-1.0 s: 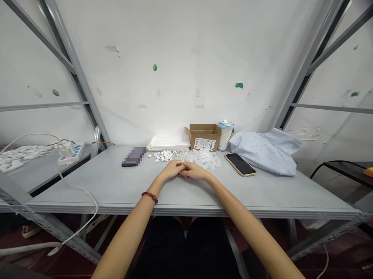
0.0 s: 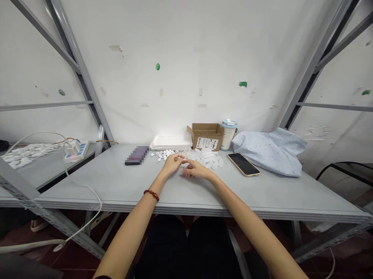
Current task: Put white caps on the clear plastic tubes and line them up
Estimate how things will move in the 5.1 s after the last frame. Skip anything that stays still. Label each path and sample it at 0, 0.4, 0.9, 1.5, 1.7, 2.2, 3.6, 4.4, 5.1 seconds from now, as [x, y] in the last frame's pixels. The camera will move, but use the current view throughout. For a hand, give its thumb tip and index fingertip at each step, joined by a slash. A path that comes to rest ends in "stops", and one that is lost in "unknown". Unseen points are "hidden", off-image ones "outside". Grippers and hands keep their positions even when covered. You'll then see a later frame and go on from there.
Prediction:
left hand: [182, 160]/[185, 159] [182, 159]/[183, 159] [175, 158]/[177, 158] [177, 159]/[178, 158] [182, 159]/[182, 159] [180, 159]/[180, 161] [179, 151]/[179, 150] [183, 153]/[182, 152] [181, 151]/[180, 151]
right hand: [182, 172]/[180, 165] [183, 169]/[183, 161] [207, 152]/[204, 150] [199, 161]/[199, 159] [197, 164]/[197, 160] [196, 165]/[196, 162] [187, 170]/[187, 160] [187, 167]/[187, 159] [186, 171]/[183, 161]

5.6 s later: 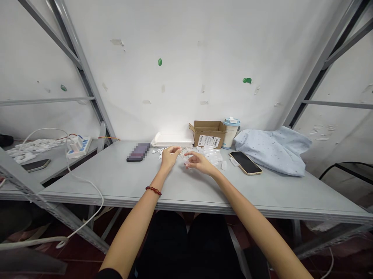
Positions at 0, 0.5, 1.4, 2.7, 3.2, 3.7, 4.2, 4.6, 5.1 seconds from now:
clear plastic tube: [186, 160] [186, 160] [188, 157] [173, 162] [162, 166] stops
left hand: [182, 149]/[181, 149] [183, 149]/[183, 149] [189, 154]/[187, 156] [175, 170]/[175, 158] [164, 172]/[163, 162] [161, 173]/[163, 164] [160, 173]/[164, 163] [166, 158]/[168, 154] [186, 154]/[187, 153]
right hand: [187, 165]/[184, 156] [187, 165]/[185, 158] [188, 159]/[189, 156] [187, 160]/[189, 158] [188, 160]/[190, 159] [188, 160]/[189, 160] [188, 160]/[190, 160] [191, 158]/[191, 158] [203, 154]/[199, 152]

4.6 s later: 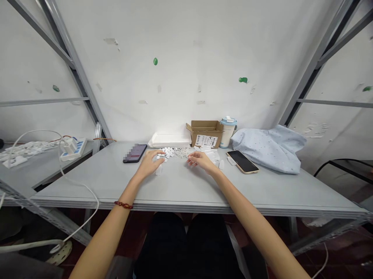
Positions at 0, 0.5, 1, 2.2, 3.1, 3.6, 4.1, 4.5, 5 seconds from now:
left hand: [163, 158]/[165, 154] [184, 154]/[185, 154] [182, 156]/[185, 155] [181, 155]/[184, 155] [182, 150]/[183, 150] [178, 146]/[181, 146] [179, 147]/[181, 146] [179, 147]/[180, 149] [178, 149]/[181, 151]
right hand: [189, 158]/[189, 158] [201, 154]/[196, 152] [191, 159]/[186, 155] [193, 158]/[191, 155] [193, 154]/[191, 152] [197, 152]/[193, 150] stops

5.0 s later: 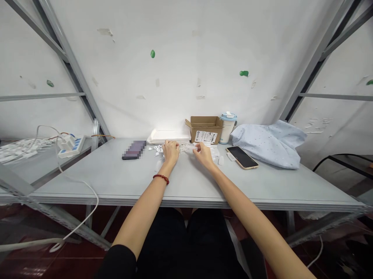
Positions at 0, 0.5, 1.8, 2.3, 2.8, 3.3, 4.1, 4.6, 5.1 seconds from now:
clear plastic tube: [195, 148] [195, 148] [190, 147] [188, 148] [187, 149] [187, 150] [190, 152] [173, 155] [164, 162]
left hand: [177, 145]/[180, 147] [179, 145]/[181, 145] [182, 144]/[182, 144] [185, 145]/[185, 146] [186, 145]/[185, 148] [189, 147]/[187, 152] [193, 157]/[193, 149] [174, 162]/[173, 151] [166, 167]/[166, 158]
right hand: [195, 150]/[195, 148] [195, 150]/[195, 147] [192, 148]/[194, 147] [192, 147]/[193, 148] [190, 148]/[192, 149] [187, 151]/[186, 149] [188, 148]/[189, 150] [179, 159]/[180, 159] [179, 162]/[180, 162]

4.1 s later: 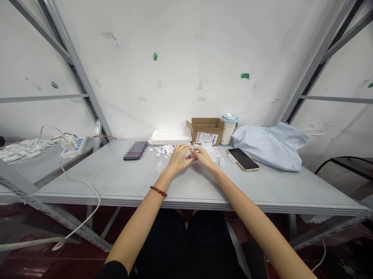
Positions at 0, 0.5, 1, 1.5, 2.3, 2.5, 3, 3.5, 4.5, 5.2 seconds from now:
clear plastic tube: [191, 153] [174, 156] [165, 163] [166, 165] [165, 166] stops
left hand: [194, 158]/[194, 150] [175, 163]/[174, 152] [167, 168]/[167, 159] [164, 170]/[168, 162] [157, 166]/[164, 158] [157, 169]/[163, 160] [159, 171]/[162, 161] stops
right hand: [189, 149]/[190, 151] [180, 160]/[181, 160] [180, 164]/[180, 163] [178, 167]/[178, 166] [166, 174]/[166, 163] [165, 174]/[166, 162] stops

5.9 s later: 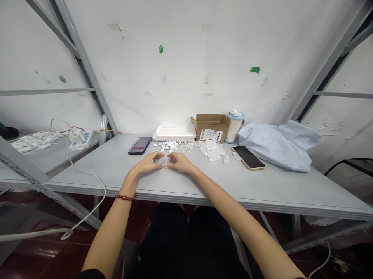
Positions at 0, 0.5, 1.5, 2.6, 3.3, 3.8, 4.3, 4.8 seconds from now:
clear plastic tube: hidden hidden hidden hidden [198, 150] [194, 153] stops
left hand: [165, 165]/[164, 157] [164, 166]/[164, 156] [165, 158]/[164, 152] [175, 153]/[180, 153] [179, 145]/[181, 144] [187, 146]/[187, 146] [187, 146]/[188, 145] [189, 148]/[189, 148]
right hand: [165, 169]/[166, 158] [165, 168]/[166, 158] [165, 166]/[167, 156] [202, 152]/[201, 148] [200, 151]/[199, 149] [194, 155]/[196, 156] [191, 156]/[195, 158] [190, 156]/[194, 158]

